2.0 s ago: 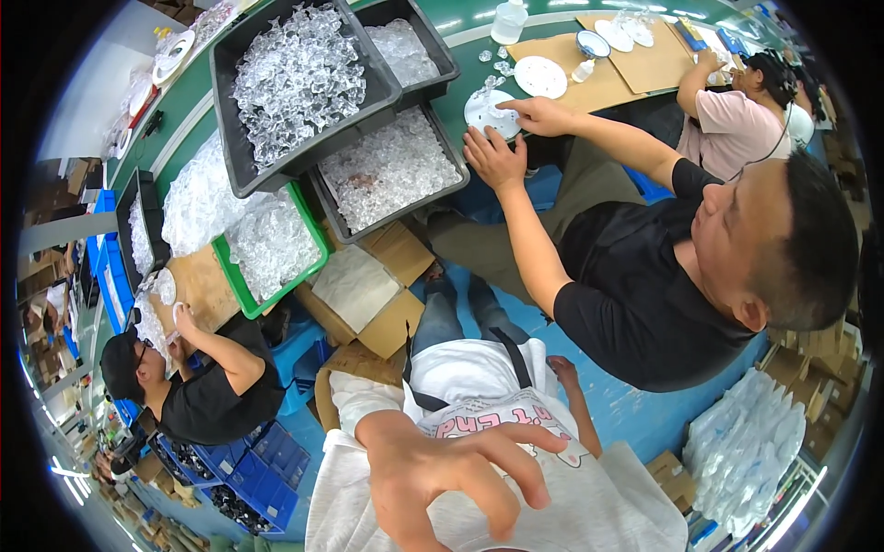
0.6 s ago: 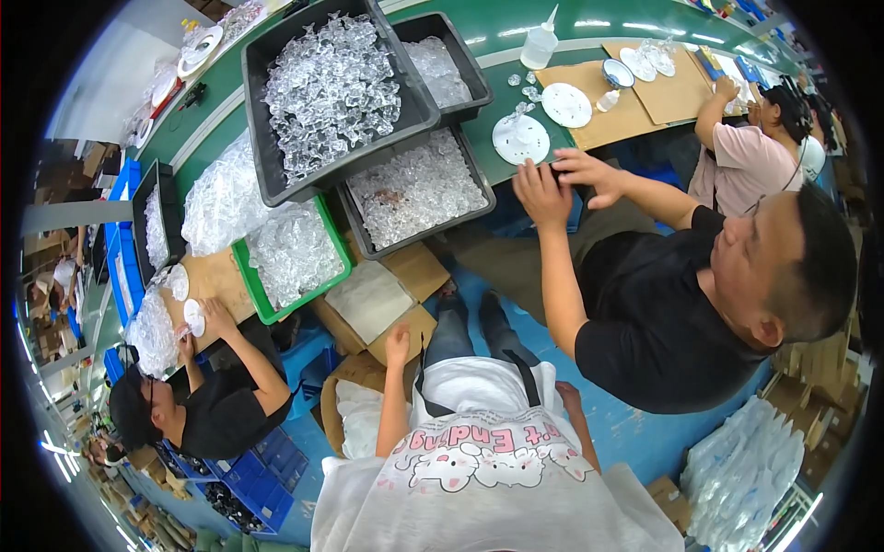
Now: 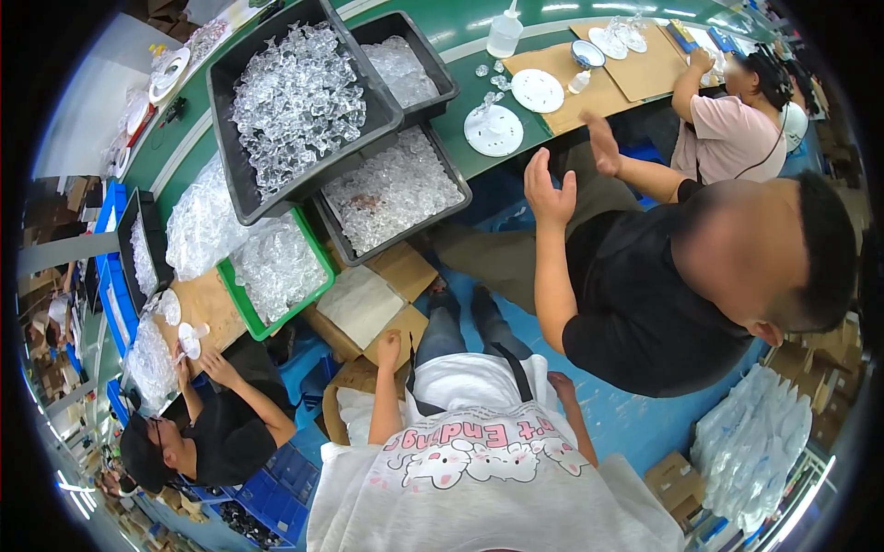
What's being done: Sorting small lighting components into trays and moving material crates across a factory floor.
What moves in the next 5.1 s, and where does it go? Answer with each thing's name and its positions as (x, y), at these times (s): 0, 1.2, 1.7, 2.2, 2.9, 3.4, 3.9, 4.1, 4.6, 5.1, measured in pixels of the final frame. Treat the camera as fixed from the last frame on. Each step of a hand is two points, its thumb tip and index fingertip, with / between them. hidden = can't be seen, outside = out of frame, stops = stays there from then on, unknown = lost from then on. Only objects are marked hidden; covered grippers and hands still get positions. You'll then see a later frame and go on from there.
right hand: (552, 378)/(548, 373) (356, 291)/(356, 287) (545, 362)/(543, 358) (550, 377)/(546, 373) (550, 378)/(546, 373) (550, 377)/(546, 374) (549, 378)/(544, 374) (548, 378)/(543, 373) (543, 380)/(539, 377) (539, 381)/(535, 378)

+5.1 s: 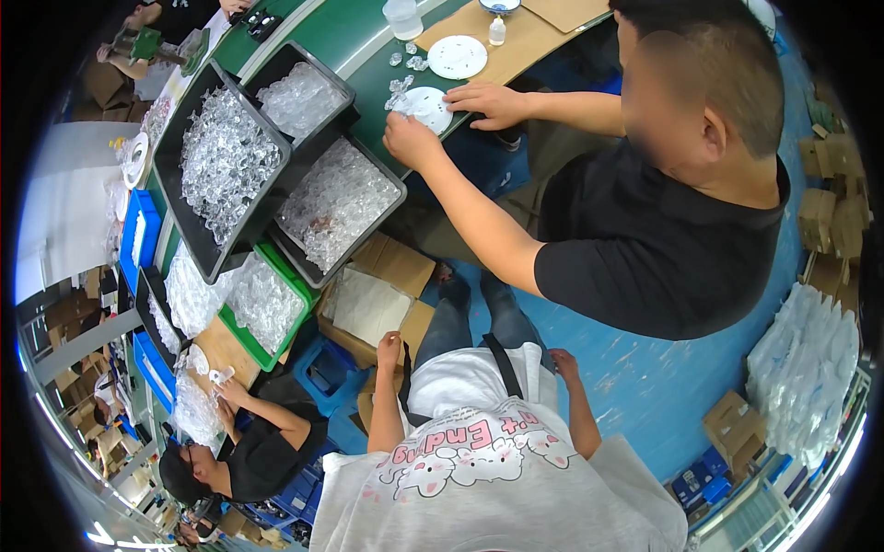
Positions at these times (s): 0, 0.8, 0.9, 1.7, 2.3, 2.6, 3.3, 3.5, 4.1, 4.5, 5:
left hand: (396, 338)/(398, 334) (403, 338)/(404, 333) (403, 338)/(405, 334) (403, 336)/(405, 332) (403, 336)/(404, 331) (403, 334)/(405, 330) (405, 339)/(407, 335) (406, 342)/(408, 337) (405, 338)/(407, 334) (412, 344)/(413, 341) (417, 351)/(418, 347)
right hand: (554, 354)/(549, 351) (561, 350)/(556, 346) (561, 350)/(556, 346) (560, 351)/(557, 345) (559, 349)/(555, 344) (559, 348)/(555, 344) (559, 347)/(556, 341) (560, 346)/(557, 340) (559, 347)/(556, 343) (564, 360)/(561, 357) (566, 365)/(563, 362)

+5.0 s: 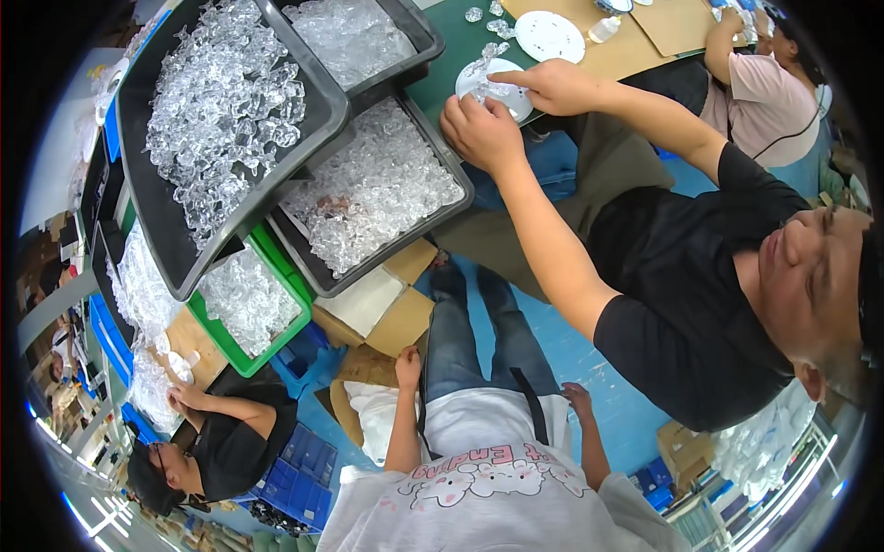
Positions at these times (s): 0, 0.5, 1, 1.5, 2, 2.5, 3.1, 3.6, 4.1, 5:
left hand: (413, 352)/(414, 348) (412, 340)/(413, 336) (419, 322)/(420, 317) (407, 333)/(409, 328) stops

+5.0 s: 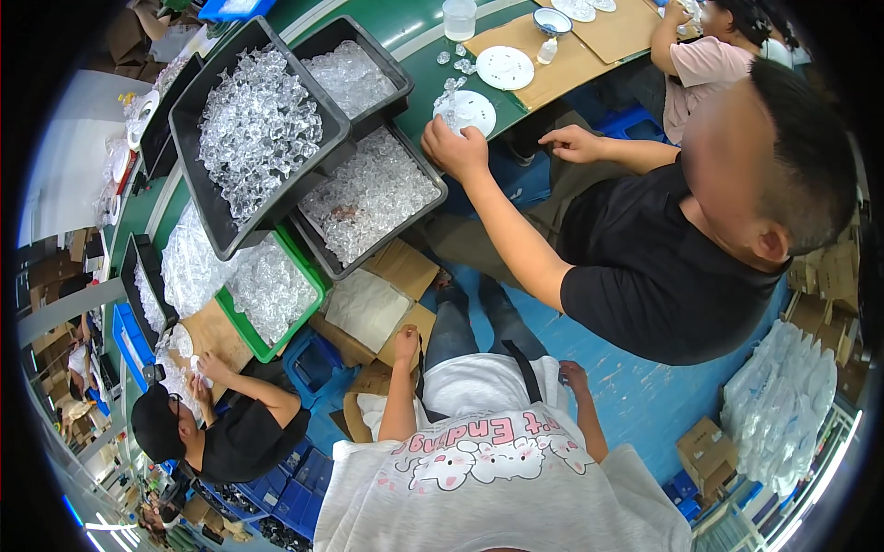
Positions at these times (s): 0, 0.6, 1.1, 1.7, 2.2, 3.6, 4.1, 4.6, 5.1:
right hand: (564, 367)/(560, 363) (563, 366)/(560, 363) (563, 366)/(559, 363) (562, 368)/(559, 363) (562, 365)/(559, 362) (570, 345)/(567, 342) (569, 346)/(564, 343) (564, 353)/(560, 350) (560, 363)/(556, 360)

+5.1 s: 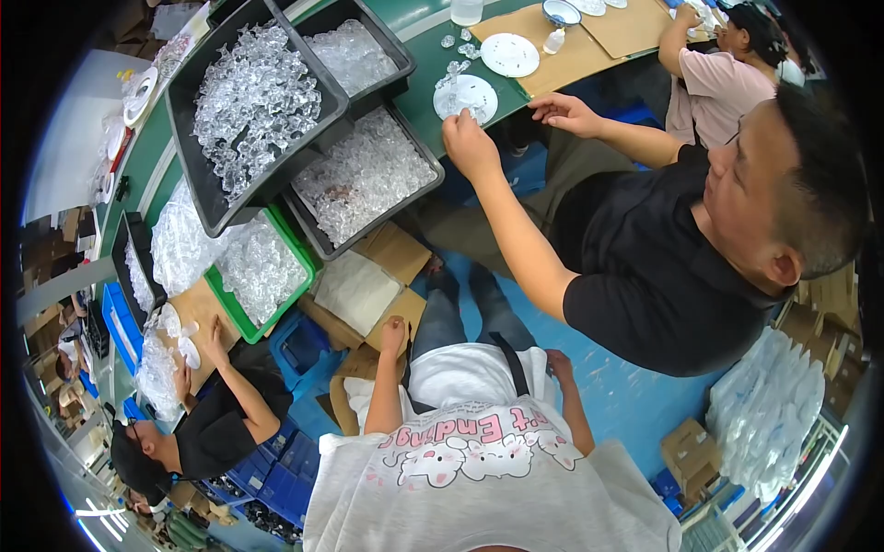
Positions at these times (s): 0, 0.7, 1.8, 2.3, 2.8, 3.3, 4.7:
right hand: (550, 355)/(546, 352) (548, 355)/(544, 352) (548, 353)/(544, 350) (549, 354)/(546, 349) (552, 349)/(549, 344) (554, 344)/(551, 340) (272, 277)/(260, 274)

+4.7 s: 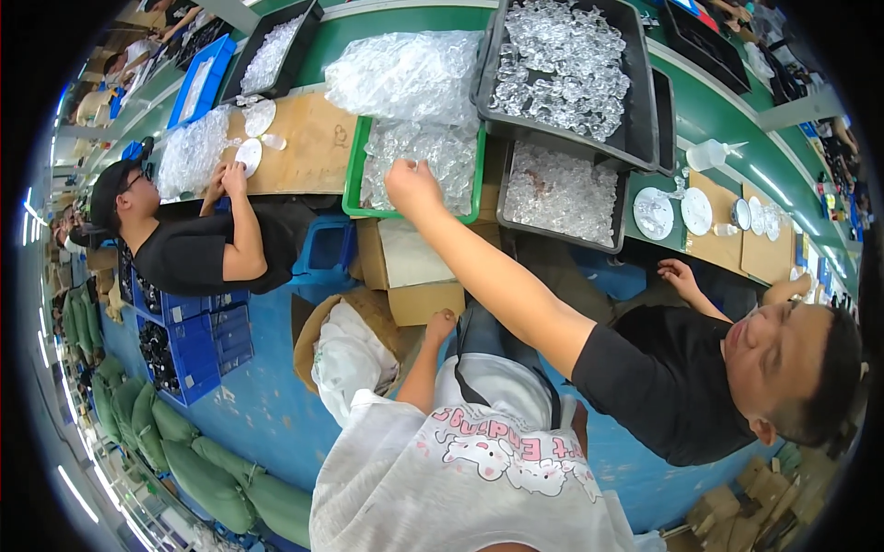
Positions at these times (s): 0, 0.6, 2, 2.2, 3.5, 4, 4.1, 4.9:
left hand: (453, 316)/(453, 315) (449, 312)/(451, 313) (353, 129)/(340, 101) (363, 127)/(354, 97) (436, 302)/(437, 297) (435, 307)/(433, 312) (435, 309)/(433, 314) (449, 305)/(449, 301)
right hand: (426, 181)/(419, 169) (433, 167)/(430, 161) (369, 67)/(368, 67) (368, 57)/(369, 58) (552, 405)/(551, 399) (555, 402)/(556, 395) (555, 401)/(560, 393) (543, 412)/(540, 407)

